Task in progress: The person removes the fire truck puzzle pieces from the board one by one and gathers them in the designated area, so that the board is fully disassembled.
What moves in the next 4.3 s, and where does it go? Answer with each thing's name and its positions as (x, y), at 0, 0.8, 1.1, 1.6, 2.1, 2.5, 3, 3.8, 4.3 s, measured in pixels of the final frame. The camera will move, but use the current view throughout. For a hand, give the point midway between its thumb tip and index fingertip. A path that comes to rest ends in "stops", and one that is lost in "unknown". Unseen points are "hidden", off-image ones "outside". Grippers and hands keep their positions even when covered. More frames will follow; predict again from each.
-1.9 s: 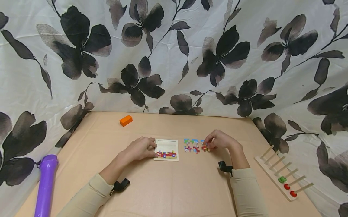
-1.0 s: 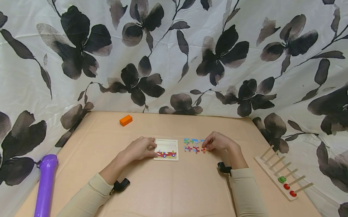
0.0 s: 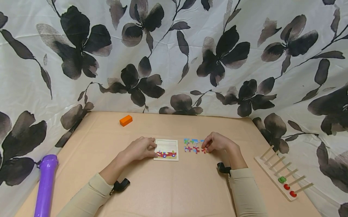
right hand: (204, 151) (197, 137) (191, 136) (183, 137) (172, 142) (167, 145) (164, 148) (159, 153) (159, 154)

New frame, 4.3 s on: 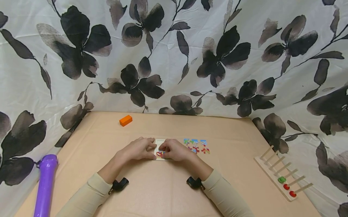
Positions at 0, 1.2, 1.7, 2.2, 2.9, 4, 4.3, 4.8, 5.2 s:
red and white truck-front puzzle piece: (159, 154) (159, 153) (160, 153) (161, 153) (163, 151) (182, 148) (185, 151) (188, 154) (189, 157)
right hand: (158, 155) (159, 154) (160, 153) (161, 152) (163, 149) (181, 146) (185, 149) (188, 152) (189, 155)

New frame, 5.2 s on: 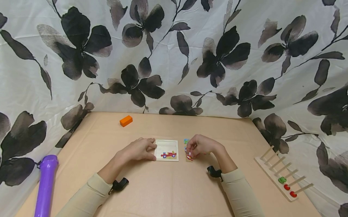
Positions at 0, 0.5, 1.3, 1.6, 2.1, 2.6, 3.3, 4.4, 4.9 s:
right hand: (189, 156) (188, 158) (188, 157) (188, 157) (185, 150) (181, 143) (172, 146) (165, 154) (165, 156)

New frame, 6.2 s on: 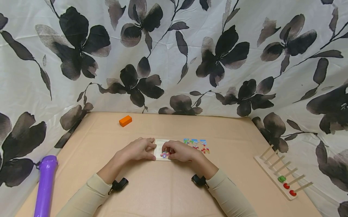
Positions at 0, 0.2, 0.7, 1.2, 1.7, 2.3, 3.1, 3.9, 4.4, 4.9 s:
red puzzle piece with blue wheel: (165, 155) (165, 155) (165, 154) (165, 155) (169, 152) (179, 148) (192, 150) (197, 155) stops
right hand: (164, 156) (164, 156) (164, 156) (164, 154) (168, 151) (178, 147) (191, 148) (197, 153) (197, 155) (197, 156)

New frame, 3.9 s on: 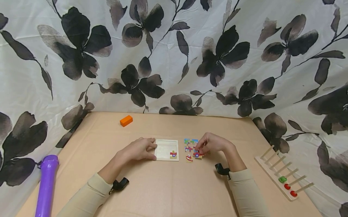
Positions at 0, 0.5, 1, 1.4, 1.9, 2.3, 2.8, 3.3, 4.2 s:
right hand: (197, 153) (197, 155) (197, 156) (198, 157) (196, 155) (191, 146) (184, 143) (177, 147) (172, 155)

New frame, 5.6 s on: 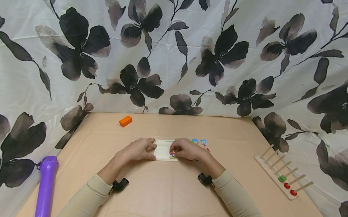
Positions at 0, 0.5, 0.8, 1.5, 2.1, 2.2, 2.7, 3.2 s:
red and yellow puzzle piece with blue wheel: (173, 154) (173, 153) (177, 153) (200, 150) (208, 156) stops
right hand: (171, 156) (171, 154) (176, 153) (200, 149) (208, 154) (208, 156) (207, 158) (207, 159)

